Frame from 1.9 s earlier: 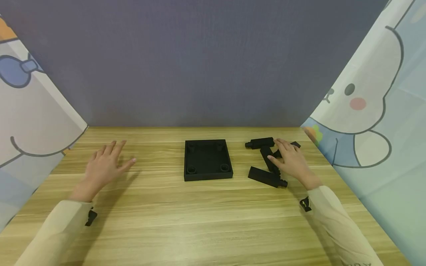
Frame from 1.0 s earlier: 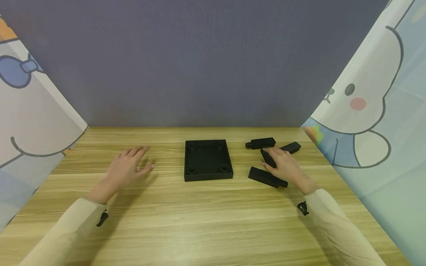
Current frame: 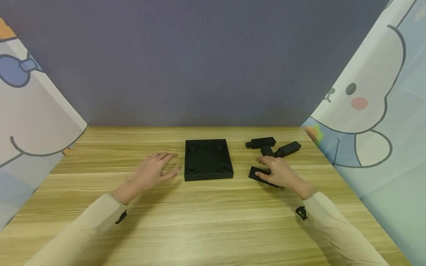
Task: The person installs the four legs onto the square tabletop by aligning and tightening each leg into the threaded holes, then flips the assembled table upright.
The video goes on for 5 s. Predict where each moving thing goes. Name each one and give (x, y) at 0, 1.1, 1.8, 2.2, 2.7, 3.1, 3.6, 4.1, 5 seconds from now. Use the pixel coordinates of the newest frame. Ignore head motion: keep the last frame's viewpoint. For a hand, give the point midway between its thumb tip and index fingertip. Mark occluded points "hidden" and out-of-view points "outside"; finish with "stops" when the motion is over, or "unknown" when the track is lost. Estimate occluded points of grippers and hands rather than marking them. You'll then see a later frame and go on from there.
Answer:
black square table leg: (266, 177) (266, 177) (266, 176) (267, 175) (266, 170) (265, 164) (260, 156) (255, 148) (241, 138)
left hand: (175, 165) (187, 174) stops
right hand: (258, 169) (255, 174) (256, 172) (257, 170) (259, 163) (260, 156) (258, 148) (254, 140) (244, 129)

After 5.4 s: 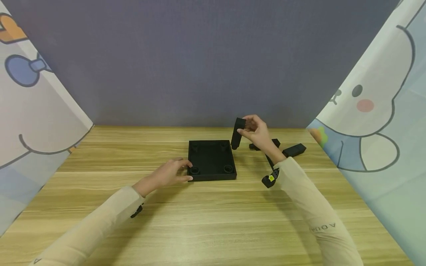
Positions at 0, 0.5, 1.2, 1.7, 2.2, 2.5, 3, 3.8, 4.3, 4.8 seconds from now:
black square table leg: (238, 134) (226, 134) (210, 134) (201, 132) (196, 131) (195, 133) (195, 136) (195, 136) (195, 136) hidden
right hand: (241, 124) (228, 124) (211, 126) (201, 123) (195, 122) (194, 124) (193, 127) stops

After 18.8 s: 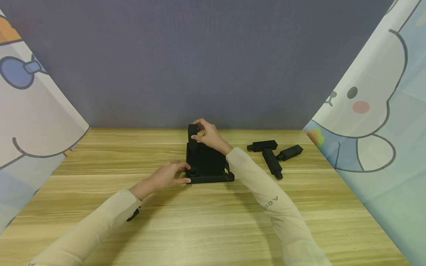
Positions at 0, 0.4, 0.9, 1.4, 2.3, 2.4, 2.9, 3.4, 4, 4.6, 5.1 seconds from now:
right hand: (190, 130) (189, 130) (189, 130) (190, 130) (206, 133) (208, 134) (220, 140) (232, 144) (249, 147) (265, 147) (269, 149)

